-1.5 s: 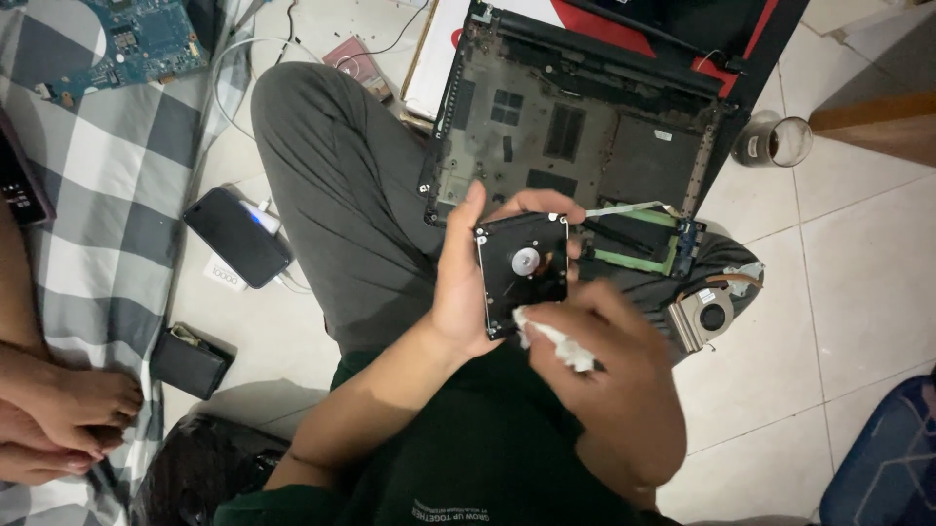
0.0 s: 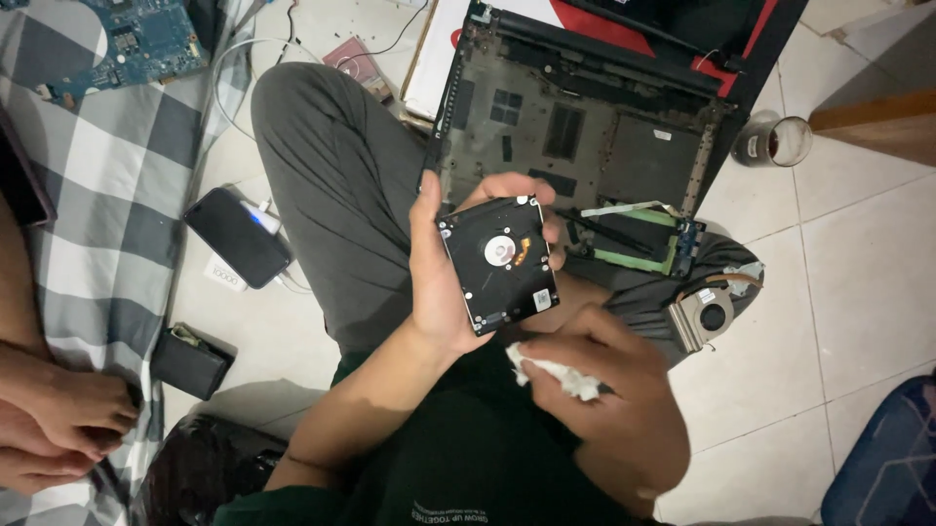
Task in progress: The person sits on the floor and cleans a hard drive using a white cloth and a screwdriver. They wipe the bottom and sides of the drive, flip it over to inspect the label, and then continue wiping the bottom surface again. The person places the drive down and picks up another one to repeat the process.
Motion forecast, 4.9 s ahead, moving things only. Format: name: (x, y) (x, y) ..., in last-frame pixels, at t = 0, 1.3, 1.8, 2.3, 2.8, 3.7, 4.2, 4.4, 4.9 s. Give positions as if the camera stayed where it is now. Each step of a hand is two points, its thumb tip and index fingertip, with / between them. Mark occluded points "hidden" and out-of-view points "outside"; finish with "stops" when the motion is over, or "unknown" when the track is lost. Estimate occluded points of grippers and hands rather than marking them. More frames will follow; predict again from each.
laptop hard drive: (499, 264) (509, 273) (521, 280) (544, 292) stops
crumpled white cloth: (556, 374) (580, 333) (605, 315) (616, 301) (618, 302) (619, 304) (623, 301) (596, 316) (610, 306)
left hand: (433, 176)/(527, 193) (444, 189)/(553, 210) (453, 203)/(572, 224) (515, 249)/(595, 228) (514, 247)/(600, 228) (506, 221)/(611, 234) (526, 235)/(612, 231) (537, 233)/(621, 234) (534, 238)/(610, 231)
right hand: (526, 363)/(522, 348) (546, 323)/(550, 301) (577, 293)/(581, 281) (590, 271)/(594, 260) (586, 274)/(594, 262) (587, 273)/(594, 260) (592, 272)/(598, 262) (562, 289)/(569, 278) (579, 278)/(583, 265)

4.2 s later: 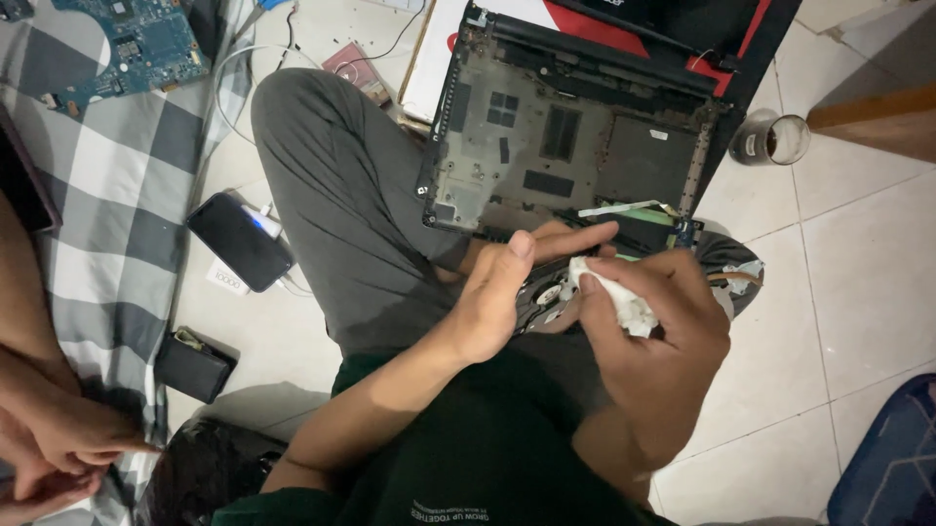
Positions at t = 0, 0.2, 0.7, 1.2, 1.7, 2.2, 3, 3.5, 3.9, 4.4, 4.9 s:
laptop hard drive: (547, 295) (541, 296) (546, 293) (549, 292) (493, 251) (499, 252) (510, 253) (499, 255) (506, 265) (493, 248) (505, 249)
crumpled white cloth: (620, 300) (594, 315) (608, 304) (623, 296) (602, 317) (570, 314) (548, 325) (607, 331) (596, 308) (555, 346) (551, 332)
left hand: (522, 236)/(609, 230) (534, 233)/(617, 233) (531, 238)/(608, 230) (522, 241)/(603, 226) (422, 159)/(543, 158) (428, 170)/(548, 161) (429, 170)/(556, 162) (419, 166)/(540, 159) (424, 186)/(553, 179) (419, 157)/(531, 150) (489, 228)/(511, 131)
right hand: (590, 271)/(595, 261) (560, 289)/(566, 278) (577, 277)/(580, 264) (592, 270)/(601, 256) (570, 303)/(575, 285) (534, 301)/(545, 286) (516, 317)/(526, 301) (581, 312)/(594, 306) (567, 280)/(574, 272) (528, 347)/(539, 314) (564, 300)/(514, 275)

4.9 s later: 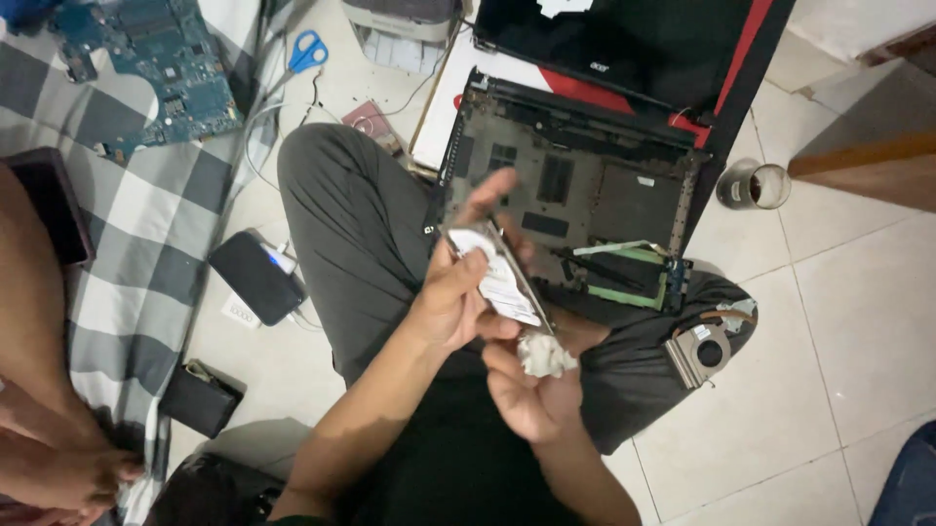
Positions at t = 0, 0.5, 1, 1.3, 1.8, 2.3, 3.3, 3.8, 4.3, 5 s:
laptop hard drive: (499, 275) (456, 262) (486, 265) (359, 234) (362, 249) (361, 252) (335, 223) (354, 220) stops
crumpled white cloth: (544, 355) (565, 337) (515, 272) (514, 324) (555, 353) (554, 345) stops
black screwdriver: (614, 276) (614, 276) (614, 276) (614, 276) (614, 276) (608, 266) (592, 295) (557, 307) (500, 319) (533, 295)
left hand: (484, 255)/(505, 173) (414, 239)/(494, 175) (455, 225)/(501, 191) (319, 190)/(357, 167) (321, 224)/(368, 194) (305, 228)/(374, 196) (331, 217)/(323, 207) (337, 151)/(338, 125) outside outside
right hand: (555, 325)/(509, 302) (564, 329)/(565, 319) (496, 255)/(500, 247) (503, 329)/(497, 311) (548, 362)/(541, 338) (592, 274)/(600, 275) (587, 292)/(585, 287) (563, 320)/(566, 309) (513, 333)/(509, 335) (546, 314)/(540, 311)

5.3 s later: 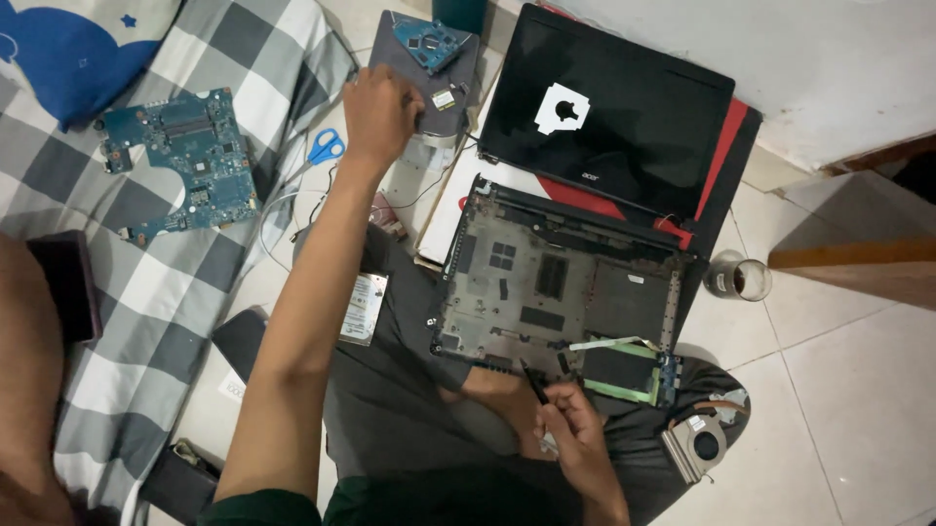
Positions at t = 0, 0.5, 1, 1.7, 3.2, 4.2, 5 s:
laptop hard drive: (360, 307) (360, 307) (360, 307) (360, 307) (340, 310) (323, 303) (298, 307)
black screwdriver: (537, 389) (553, 382) (552, 375) (583, 390) (491, 391) (510, 416) (513, 415)
left hand: (412, 101)/(415, 106) (425, 258)/(444, 251) (406, 105)/(409, 104) (404, 95)/(403, 79) (338, 339)/(365, 286) (309, 312)/(344, 269) (280, 315)/(315, 270)
right hand: (546, 405)/(542, 399) (563, 398)/(555, 370) (565, 395)/(556, 367) (596, 401)/(584, 381) (504, 404)/(502, 384) (517, 425)/(516, 402) (524, 423)/(521, 413)

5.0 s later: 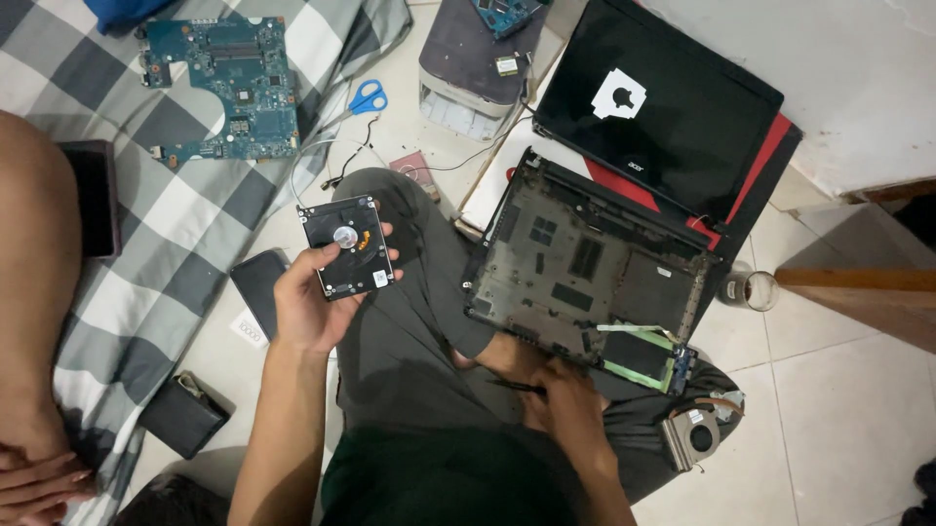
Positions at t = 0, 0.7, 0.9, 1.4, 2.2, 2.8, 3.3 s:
laptop hard drive: (348, 247) (349, 249) (347, 254) (355, 249) (389, 258) (463, 264) (482, 280)
black screwdriver: (524, 387) (538, 392) (545, 397) stops
white cut-out plastic sheet: (619, 96) (619, 96) (619, 96) (617, 94) (625, 98) (534, 270) (525, 283)
left hand: (336, 250)/(368, 213) (336, 253)/(369, 215) (330, 254)/(370, 226) (314, 239)/(379, 213) (356, 245)/(413, 221) (458, 258)/(484, 232) (476, 270)/(503, 269)
right hand: (534, 395)/(531, 387) (525, 402)/(532, 387) (576, 340)/(570, 321) (598, 109)/(633, 78) (611, 103)/(627, 99) (520, 285)/(529, 266) (513, 300)/(518, 271)

